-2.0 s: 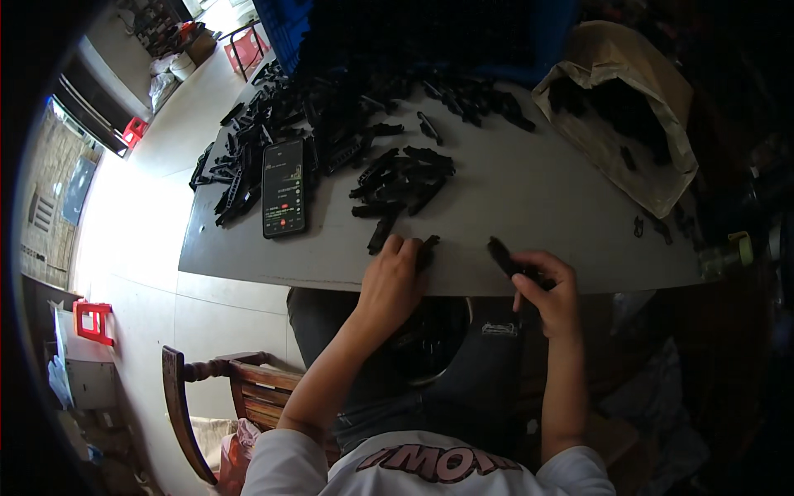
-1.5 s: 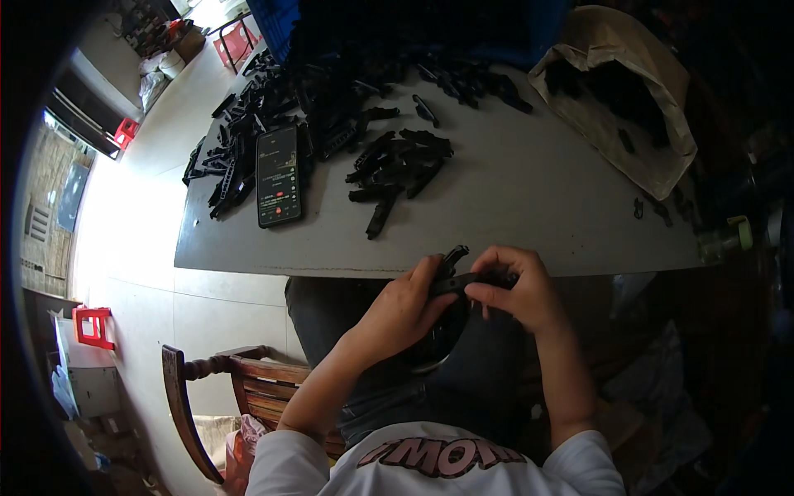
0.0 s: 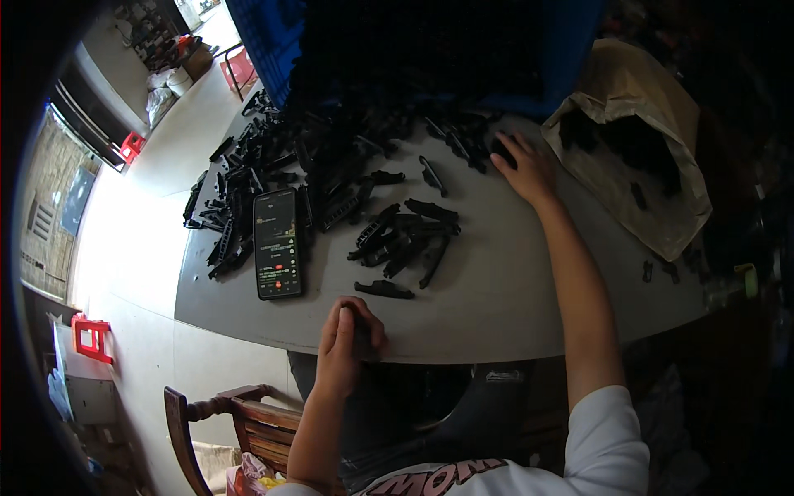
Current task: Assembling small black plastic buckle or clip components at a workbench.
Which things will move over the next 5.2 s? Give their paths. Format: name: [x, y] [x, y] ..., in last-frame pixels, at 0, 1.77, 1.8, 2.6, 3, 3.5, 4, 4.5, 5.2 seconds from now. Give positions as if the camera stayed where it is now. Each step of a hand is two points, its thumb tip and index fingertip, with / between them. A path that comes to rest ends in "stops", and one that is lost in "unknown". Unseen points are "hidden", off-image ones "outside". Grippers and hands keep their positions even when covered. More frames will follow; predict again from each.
long black plastic clip lever: [360, 332] [446, 356] [448, 358] hidden hidden hidden hidden hidden hidden
long black plastic clip lever: [385, 289] [385, 289] [385, 289] [367, 277] [388, 331] [430, 360] [449, 368] hidden hidden
short black plastic clip cover: hidden [469, 290] [469, 290] [472, 288] [458, 347] [436, 378] [472, 361] hidden hidden
long black plastic clip lever: hidden [462, 269] [462, 269] [462, 269] [462, 269] [462, 269] [462, 269] [447, 261] [447, 343]
short black plastic clip cover: hidden [496, 266] [496, 266] [496, 266] [496, 266] [496, 266] [496, 266] [503, 248] [446, 366]
left hand: [352, 312]/[366, 311] [443, 383]/[437, 357] [447, 386]/[441, 359] [385, 306]/[375, 278] [396, 349]/[382, 313] [442, 386]/[431, 346] [453, 377]/[457, 348] [440, 300]/[439, 288] [451, 369]/[444, 341]
right hand: [493, 158]/[501, 134] [462, 379]/[467, 369] [460, 377]/[466, 367] [490, 292]/[479, 277] [474, 358]/[477, 345] [444, 377]/[456, 368] [467, 356]/[473, 347] [505, 248]/[509, 225] [444, 360]/[464, 338]

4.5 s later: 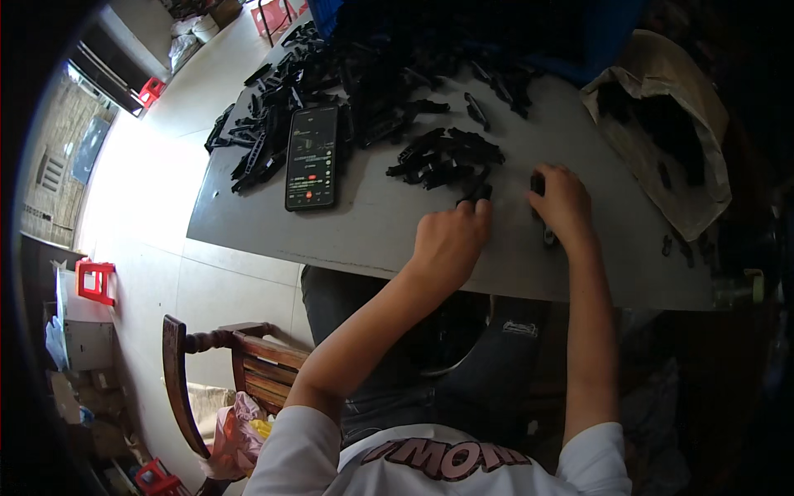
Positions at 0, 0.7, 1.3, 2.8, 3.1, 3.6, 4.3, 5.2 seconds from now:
long black plastic clip lever: [481, 195] [478, 270] hidden hidden hidden hidden hidden hidden
short black plastic clip cover: [537, 188] [488, 279] hidden hidden hidden hidden hidden hidden
left hand: [470, 233]/[471, 220] [482, 296]/[475, 269] [425, 312]/[425, 277] [469, 193]/[474, 144] [476, 199]/[483, 150] [451, 135]/[439, 96] [470, 135]/[458, 110] [460, 226]/[472, 208]
right hand: [536, 193]/[541, 172] [480, 281]/[500, 263] [457, 319]/[461, 297] [595, 116]/[603, 108] [590, 139]/[597, 127] [544, 142]/[546, 119] [510, 227]/[520, 190] [530, 234]/[544, 212]

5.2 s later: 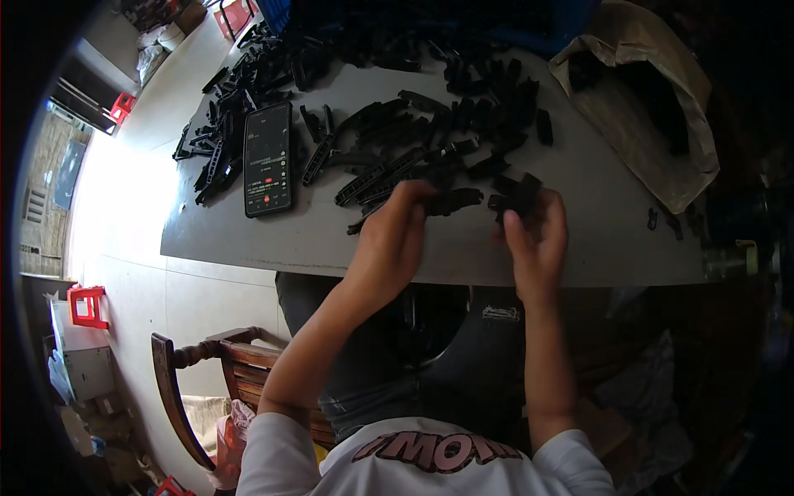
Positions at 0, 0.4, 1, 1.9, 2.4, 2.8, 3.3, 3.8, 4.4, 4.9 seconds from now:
long black plastic clip lever: [449, 201] [468, 238] [464, 267] [455, 310] hidden hidden hidden hidden hidden hidden
short black plastic clip cover: [525, 196] [493, 257] [481, 293] [473, 301] hidden hidden hidden hidden hidden hidden
long black plastic clip lever: hidden [371, 259] [371, 259] [371, 259] [366, 250] [435, 278] [458, 295] hidden hidden hidden
short black plastic clip cover: hidden [508, 208] [508, 208] [508, 208] [501, 218] [448, 296] [479, 287] hidden hidden hidden
long black plastic clip lever: hidden [387, 234] [387, 234] [387, 234] [387, 234] [387, 234] [387, 234] [423, 215] [457, 275] hidden
short black plastic clip cover: hidden [511, 188] [511, 188] [511, 188] [511, 188] [511, 188] [511, 188] [518, 231] [479, 287] hidden
left hand: [422, 214]/[433, 193] [447, 266]/[456, 229] [450, 286]/[458, 268] [446, 326]/[436, 295] [362, 270]/[352, 238] [445, 312]/[424, 272] [420, 296]/[426, 272] [433, 233]/[426, 209] [451, 312]/[449, 270] [385, 255]/[364, 218]
right hand: [500, 216]/[514, 192] [488, 262]/[485, 236] [492, 298]/[484, 280] [479, 303]/[485, 273] [510, 225]/[512, 201] [450, 290]/[455, 271] [486, 277]/[495, 258] [512, 237]/[510, 212] [462, 294]/[478, 264] [477, 220]/[476, 199]

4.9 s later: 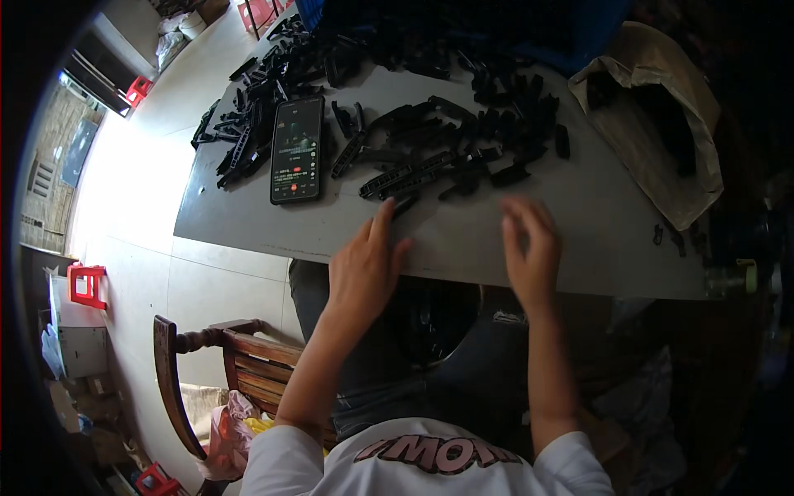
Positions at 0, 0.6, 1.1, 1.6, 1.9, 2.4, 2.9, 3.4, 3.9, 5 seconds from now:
long black plastic clip lever: [401, 208] [411, 258] [427, 281] [457, 287] hidden hidden hidden hidden hidden hidden
short black plastic clip cover: [509, 175] [461, 268] [447, 301] [472, 296] hidden hidden hidden hidden hidden hidden
long black plastic clip lever: [459, 190] [459, 190] [459, 190] [459, 190] [459, 190] [448, 217] [454, 254] [467, 298] [465, 297] [323, 217]
short black plastic clip cover: hidden hidden hidden hidden hidden [523, 209] [484, 301] [490, 299] [490, 293] [579, 240]
left hand: [408, 252]/[390, 215] [409, 277]/[403, 255] [434, 297]/[430, 278] [455, 310]/[452, 272] [479, 254]/[467, 219] [458, 240]/[439, 218] [469, 278]/[457, 249] [470, 320]/[471, 281] [464, 315]/[468, 284] [308, 199]/[335, 195]
right hand: [497, 225]/[498, 206] [476, 257]/[479, 240] [450, 305]/[451, 289] [461, 293]/[470, 260] [520, 212]/[526, 191] [515, 222]/[520, 194] [466, 316]/[474, 286] [474, 301]/[487, 278] [466, 301]/[478, 286] [626, 278]/[632, 245]

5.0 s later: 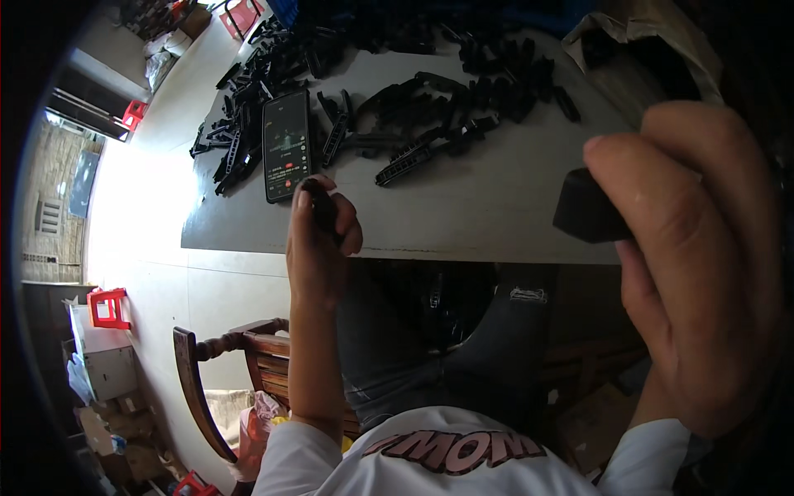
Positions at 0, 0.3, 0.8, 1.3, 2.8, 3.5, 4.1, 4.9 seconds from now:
long black plastic clip lever: [320, 207] [383, 224] [450, 255] [429, 305] hidden hidden hidden hidden
short black plastic clip cover: [593, 207] [639, 218] [494, 264] [453, 299] hidden hidden hidden hidden
left hand: [302, 190]/[330, 183] [371, 226]/[380, 196] [462, 291]/[450, 239] [432, 327]/[435, 292] [446, 224]/[448, 217] [435, 197]/[437, 165] [545, 353]/[604, 347] [551, 365]/[608, 370]
right hand: [650, 249]/[655, 210] [612, 259]/[635, 210] [459, 279]/[479, 244] [430, 315]/[433, 286] [499, 227]/[492, 209] [466, 125]/[473, 111] [590, 134]/[597, 122] [580, 130]/[589, 115]

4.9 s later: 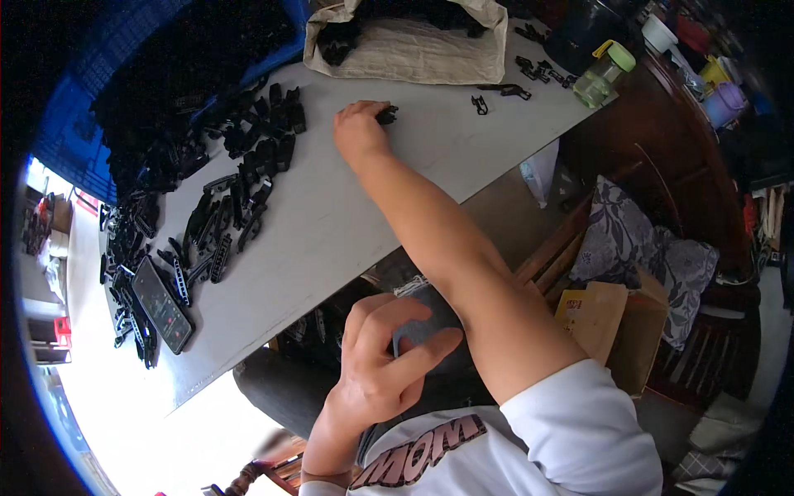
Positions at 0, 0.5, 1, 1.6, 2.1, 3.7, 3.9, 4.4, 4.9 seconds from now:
long black plastic clip lever: hidden hidden hidden [242, 238] [265, 255] hidden hidden hidden hidden
long black plastic clip lever: hidden hidden hidden hidden [220, 261] [235, 261] [248, 277] [271, 316] [279, 309]
short black plastic clip cover: hidden hidden hidden hidden hidden hidden [297, 218] [288, 258] [290, 310]
left hand: [410, 352]/[458, 326] [406, 346]/[467, 333] [396, 342]/[449, 323] [270, 254]/[247, 231] [271, 264]/[265, 257] [242, 280]/[225, 264] [253, 297]/[238, 281] [272, 317]/[274, 305] [301, 323]/[281, 303]
right hand: [354, 126]/[355, 108] [353, 129]/[353, 109] [355, 129]/[353, 109] [303, 162]/[286, 151] [310, 200]/[290, 191] [309, 157]/[269, 146] [312, 200]/[267, 190] [293, 277]/[277, 246] [296, 319]/[287, 287]

